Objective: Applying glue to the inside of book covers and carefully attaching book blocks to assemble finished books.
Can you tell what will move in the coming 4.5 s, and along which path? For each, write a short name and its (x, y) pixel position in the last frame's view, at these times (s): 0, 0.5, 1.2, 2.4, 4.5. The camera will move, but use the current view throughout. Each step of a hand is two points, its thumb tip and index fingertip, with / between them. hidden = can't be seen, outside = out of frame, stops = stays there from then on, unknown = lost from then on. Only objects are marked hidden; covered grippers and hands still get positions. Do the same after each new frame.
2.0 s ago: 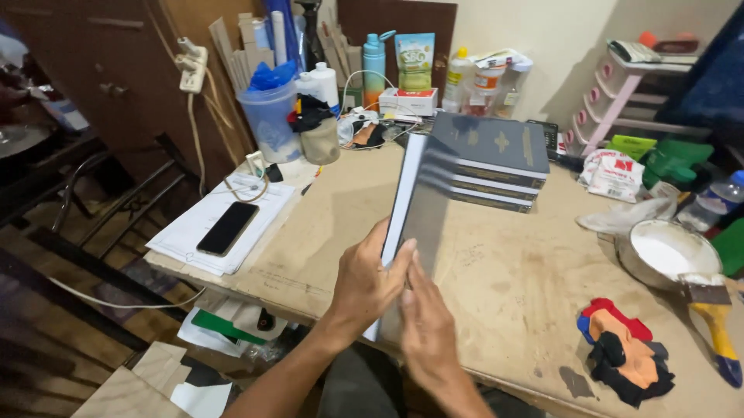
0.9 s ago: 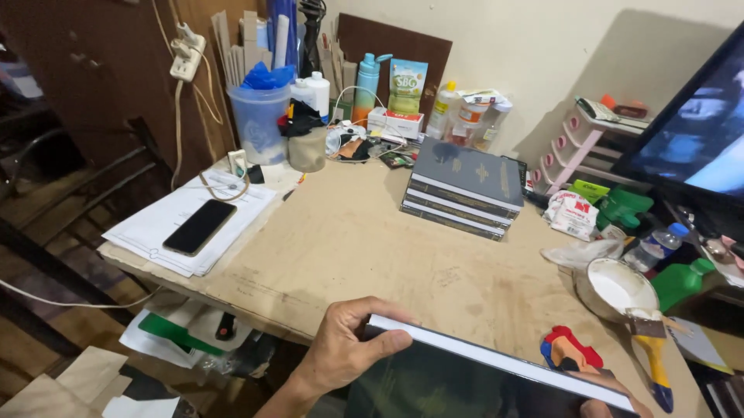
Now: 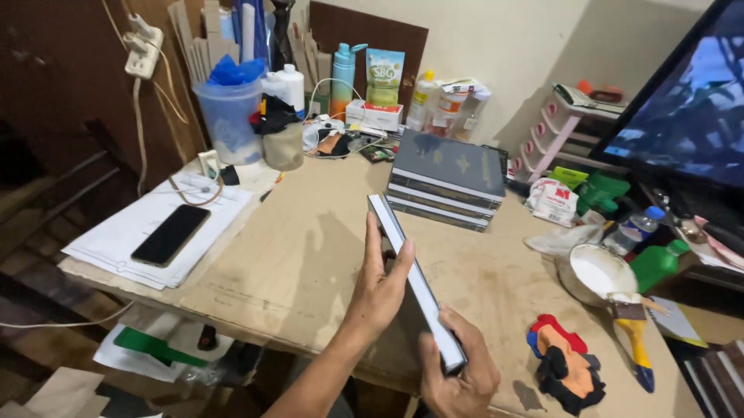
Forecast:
dark hardcover book with gold lettering: (414, 284) (420, 302) (393, 299) (386, 293) (390, 292)
red, blue and orange rag: (565, 362) (565, 362) (548, 351) (498, 364) (408, 370)
left hand: (410, 242)/(370, 210) (380, 279)/(344, 221) (375, 230)/(364, 175) (358, 230)/(345, 179) (369, 212)/(361, 166)
right hand: (433, 336)/(446, 313) (543, 326)/(517, 307) (559, 363)/(553, 360) (546, 396)/(543, 381) (421, 416)/(406, 387)

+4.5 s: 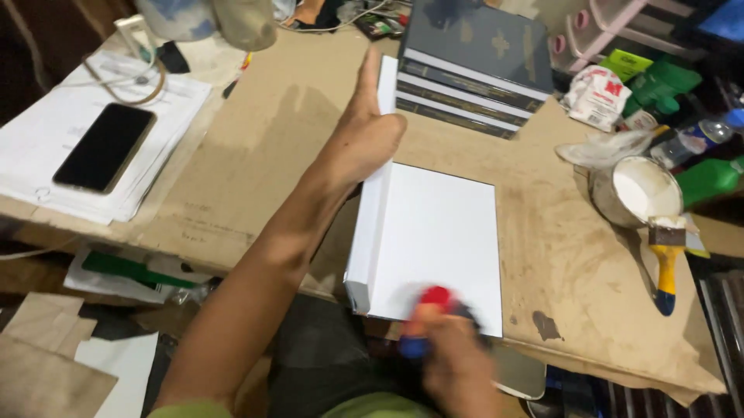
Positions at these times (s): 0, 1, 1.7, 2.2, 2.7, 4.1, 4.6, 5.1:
dark hardcover book with gold lettering: (413, 232) (423, 232) (413, 234) (418, 238) (342, 187) (412, 227) stops
red, blue and orange rag: (432, 319) (408, 215) (499, 305) (526, 322) (348, 349) (477, 298) (466, 212) (461, 174)
left hand: (388, 123)/(372, 46) (399, 128)/(382, 47) (399, 129)/(383, 45) (400, 127)/(381, 45) (383, 90)/(330, 51) (424, 283)/(425, 232) (428, 292)/(425, 228) (420, 278)/(424, 226)
right hand: (435, 346)/(420, 319) (400, 232)/(390, 225) (498, 321)/(487, 302) (551, 316)/(534, 308) (412, 353)/(369, 310) (490, 318)/(485, 300) (477, 224)/(478, 225) (472, 186)/(470, 186)

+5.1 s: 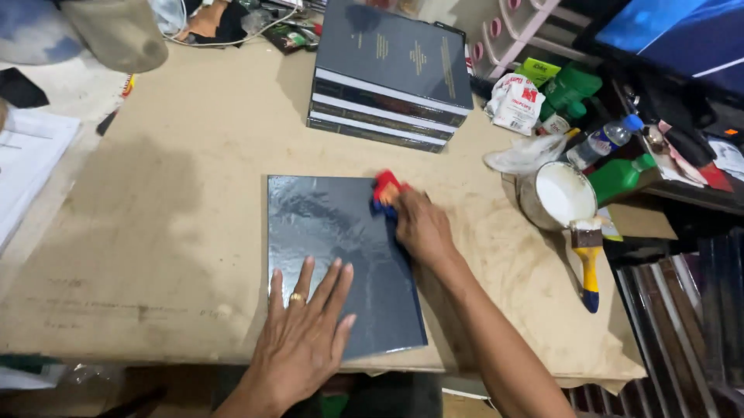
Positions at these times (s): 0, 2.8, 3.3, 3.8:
red, blue and orange rag: (389, 194) (337, 220) (303, 341) (446, 339)
right hand: (402, 206)/(400, 205) (336, 235)/(332, 242) (291, 338)/(309, 349) (455, 311)/(454, 335)

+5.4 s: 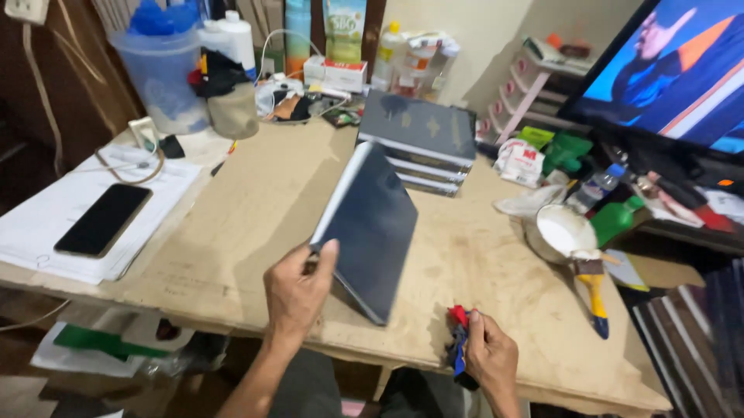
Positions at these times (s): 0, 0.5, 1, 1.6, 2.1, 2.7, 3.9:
dark hardcover book with gold lettering: (370, 230) (389, 300) (381, 302) (345, 258) (372, 285) stops
red, blue and orange rag: (460, 341) (501, 338) (483, 318) (457, 387) (469, 333) (462, 342) (435, 251)
left hand: (335, 249)/(327, 269) (384, 414)/(391, 392) (373, 378)/(373, 382) (298, 242)/(262, 230) (336, 215)/(334, 203) (393, 324)/(389, 276) (390, 312)/(381, 266)
right hand: (477, 315)/(464, 334) (530, 319)/(513, 324) (476, 283)/(476, 306) (453, 360)/(444, 377) (482, 304)/(480, 322) (464, 345)/(458, 351) (433, 253)/(433, 257)

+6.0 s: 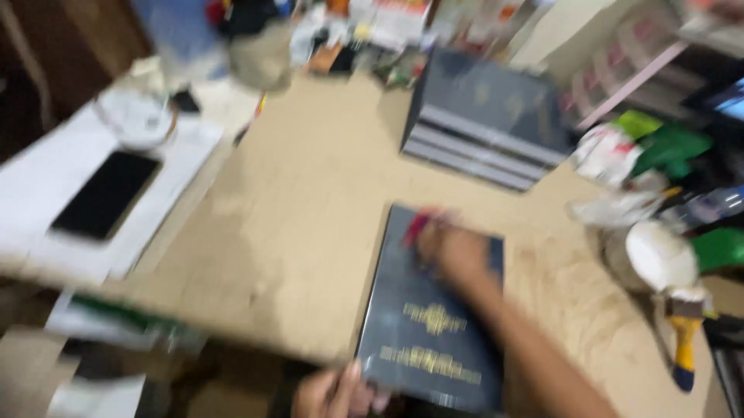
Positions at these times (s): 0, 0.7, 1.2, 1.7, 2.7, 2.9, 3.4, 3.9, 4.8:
dark hardcover book with gold lettering: (435, 308) (435, 308) (435, 308) (435, 308) (435, 308) (435, 308) (419, 329) (392, 384) outside
red, blue and orange rag: (428, 232) (495, 374) (420, 224) (470, 236) (587, 348) (613, 362) stops
left hand: (354, 367)/(367, 404) (351, 367)/(372, 386) (348, 365)/(360, 383) (348, 358)/(360, 378) (337, 377)/(381, 394) (415, 411)/outside (413, 391)/(405, 406) (284, 398)/(299, 376) (295, 416)/(334, 400)
right hand: (428, 225)/(412, 245) (485, 365)/(497, 385) (413, 219)/(418, 226) (468, 224)/(471, 244) (595, 342)/(598, 355) (572, 290)/(560, 289) (510, 272)/(523, 303) outside outside

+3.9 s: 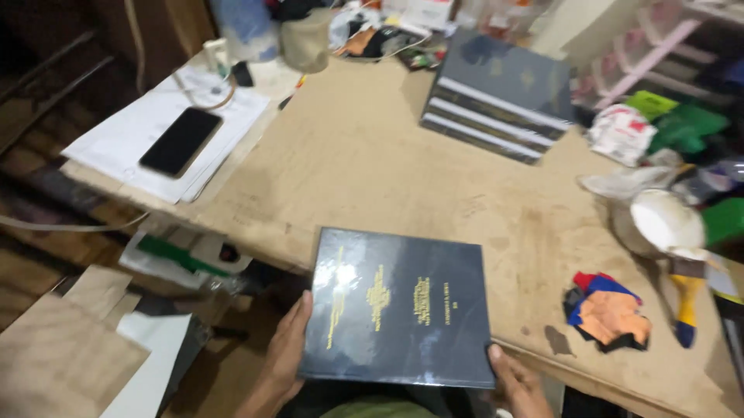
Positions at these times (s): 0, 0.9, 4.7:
dark hardcover book with gold lettering: (398, 308) (413, 328) (445, 252)
black cloth: (298, 7) (298, 7) (370, 132)
left hand: (307, 295)/(320, 291) (315, 291)/(346, 292) (352, 140)/(350, 126)
right hand: (492, 348)/(477, 353) (520, 384)/(516, 360) (525, 268)/(522, 266)

